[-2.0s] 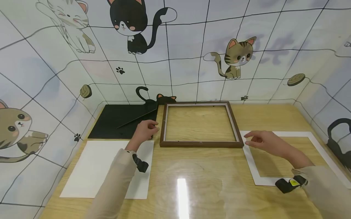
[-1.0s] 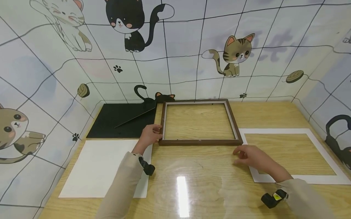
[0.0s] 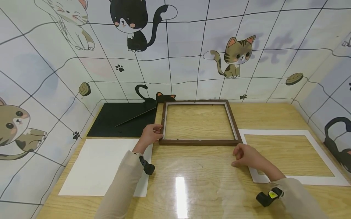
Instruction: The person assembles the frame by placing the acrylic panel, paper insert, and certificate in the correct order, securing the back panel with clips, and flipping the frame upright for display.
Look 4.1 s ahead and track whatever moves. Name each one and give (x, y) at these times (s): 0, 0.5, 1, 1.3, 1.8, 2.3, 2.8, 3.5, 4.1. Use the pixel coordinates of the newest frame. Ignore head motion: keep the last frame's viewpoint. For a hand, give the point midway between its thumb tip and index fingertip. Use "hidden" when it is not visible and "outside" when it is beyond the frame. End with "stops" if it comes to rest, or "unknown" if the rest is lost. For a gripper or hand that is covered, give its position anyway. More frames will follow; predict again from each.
clear acrylic panel: (199, 174) (198, 173) (199, 171) (205, 169) (213, 158) (213, 140) (211, 123) (205, 112) (200, 115)
right hand: (235, 160) (236, 155) (239, 152) (247, 147) (259, 134) (260, 115) (256, 95) (247, 83) (234, 89)

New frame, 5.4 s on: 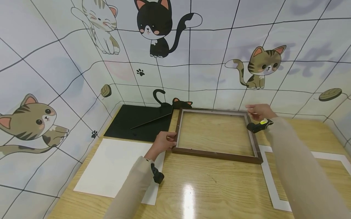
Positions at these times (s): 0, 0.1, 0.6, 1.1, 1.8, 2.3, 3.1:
right hand: (247, 108) (247, 109) (246, 111) (247, 114) (245, 115) (246, 116) (253, 117)

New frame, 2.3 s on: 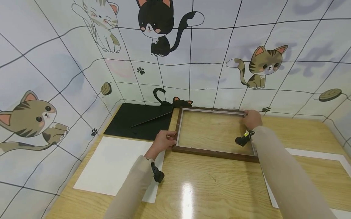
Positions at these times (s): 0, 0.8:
right hand: (246, 116) (253, 116)

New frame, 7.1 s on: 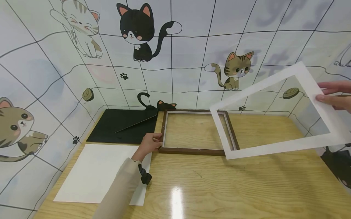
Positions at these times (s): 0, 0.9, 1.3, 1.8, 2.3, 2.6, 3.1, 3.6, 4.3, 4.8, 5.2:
white paper mat border: (274, 116) (213, 108) (204, 116) (200, 124) (199, 126) (198, 127) stops
left hand: (165, 139) (165, 139) (165, 139) (165, 139) (164, 139) (165, 139) (165, 139) (164, 138) (164, 139) (164, 139) (157, 140)
right hand: (319, 87) (249, 92) (238, 103) (234, 115) (231, 118) (231, 120) (230, 123) (229, 126) (228, 127) (234, 128) (236, 135)

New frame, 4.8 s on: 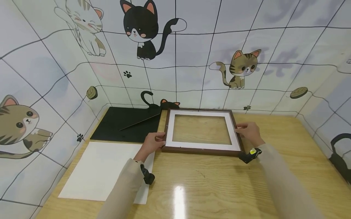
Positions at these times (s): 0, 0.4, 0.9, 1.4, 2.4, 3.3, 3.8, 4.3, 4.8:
white certificate sheet: (109, 170) (109, 170) (109, 170) (109, 170) (114, 171) (114, 172) (114, 169) (114, 165) (125, 149)
left hand: (168, 138) (160, 139) (132, 143) (108, 153) (89, 158) (81, 157) (80, 151) (76, 144) (86, 135)
right hand: (239, 128) (241, 135) (242, 138) stops

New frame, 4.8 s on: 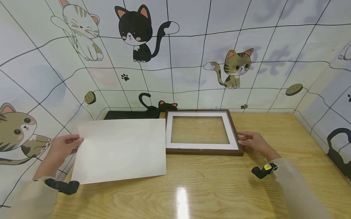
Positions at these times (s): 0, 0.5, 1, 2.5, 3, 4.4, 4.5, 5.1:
white certificate sheet: (123, 150) (137, 135) (153, 126) (200, 127) stops
left hand: (85, 138) (100, 127) (120, 119) (169, 118) (172, 116) (172, 122) (172, 121) (159, 121)

